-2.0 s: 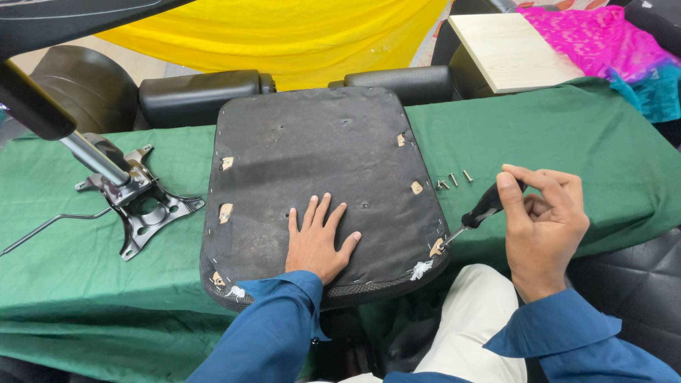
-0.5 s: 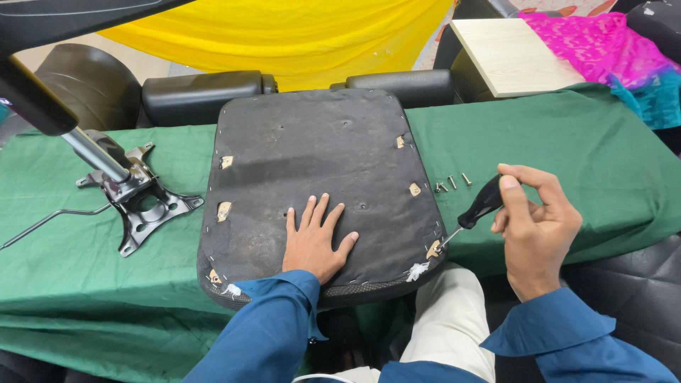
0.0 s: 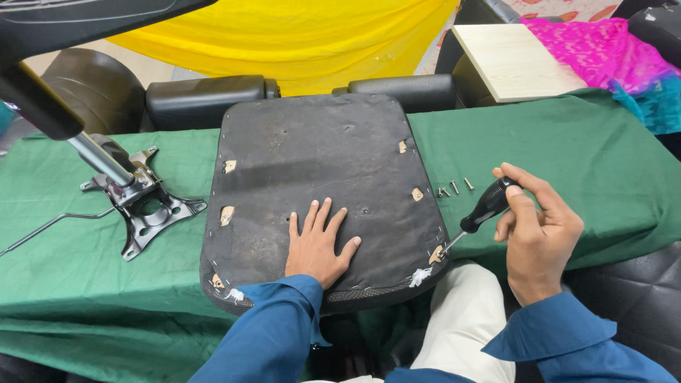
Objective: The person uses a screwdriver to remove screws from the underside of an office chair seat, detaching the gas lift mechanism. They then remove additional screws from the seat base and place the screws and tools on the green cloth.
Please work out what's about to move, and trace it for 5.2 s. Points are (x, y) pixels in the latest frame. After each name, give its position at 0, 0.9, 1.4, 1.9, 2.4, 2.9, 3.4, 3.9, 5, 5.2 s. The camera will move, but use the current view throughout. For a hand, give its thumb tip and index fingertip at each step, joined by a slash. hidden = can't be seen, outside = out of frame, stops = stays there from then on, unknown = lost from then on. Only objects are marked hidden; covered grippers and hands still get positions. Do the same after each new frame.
right hand: (508, 188)/(504, 172) (494, 184)/(506, 176) (493, 182)/(508, 180) (526, 183)/(506, 177) (513, 180)/(499, 160) (518, 158)/(494, 198) (501, 157)/(484, 193) (486, 157)/(488, 187) (514, 141)/(482, 176) (492, 145)/(486, 175)

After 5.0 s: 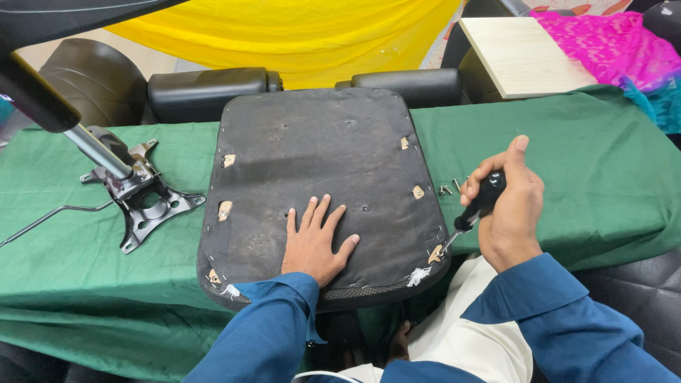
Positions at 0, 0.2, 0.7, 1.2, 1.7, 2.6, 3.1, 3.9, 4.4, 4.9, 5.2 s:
right hand: (520, 140)/(486, 176) (497, 144)/(491, 175) (534, 143)/(488, 178) (522, 144)/(483, 179) (506, 145)/(481, 175) (522, 140)/(479, 169) (515, 141)/(484, 171) (518, 147)/(483, 175) (500, 147)/(486, 171) (514, 146)/(496, 169) (515, 146)/(483, 174)

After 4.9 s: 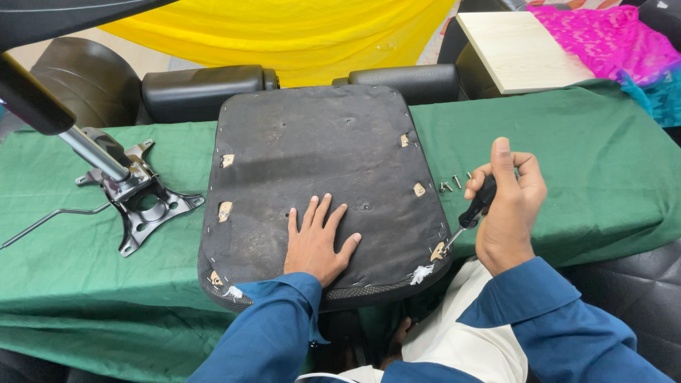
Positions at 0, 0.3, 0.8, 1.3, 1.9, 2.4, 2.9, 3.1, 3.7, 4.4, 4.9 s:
right hand: (515, 143)/(496, 166) (516, 143)/(483, 171) (512, 142)/(496, 171) (536, 143)/(484, 169) (530, 141)/(482, 169) (533, 138)/(484, 175) (516, 138)/(483, 175) (509, 140)/(488, 173) (520, 138)/(490, 172) stops

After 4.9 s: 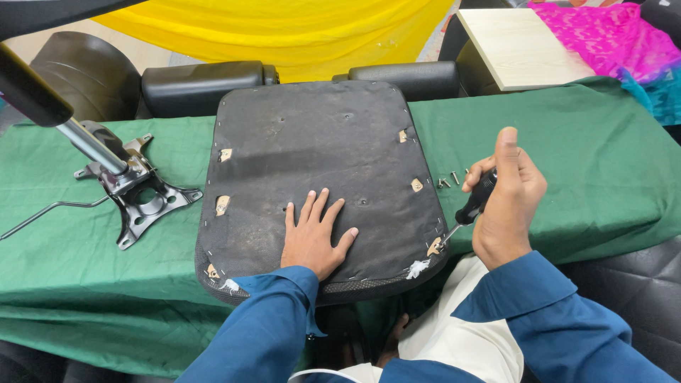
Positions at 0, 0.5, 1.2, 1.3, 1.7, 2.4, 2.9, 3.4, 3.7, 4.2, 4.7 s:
right hand: (520, 133)/(488, 169) (523, 134)/(490, 167) (515, 134)/(483, 168) (532, 136)/(482, 169) (522, 135)/(487, 166) (530, 138)/(480, 169) (526, 138)/(480, 169) (516, 132)/(478, 167) (497, 132)/(479, 159) (512, 134)/(479, 166) (533, 133)/(486, 167)

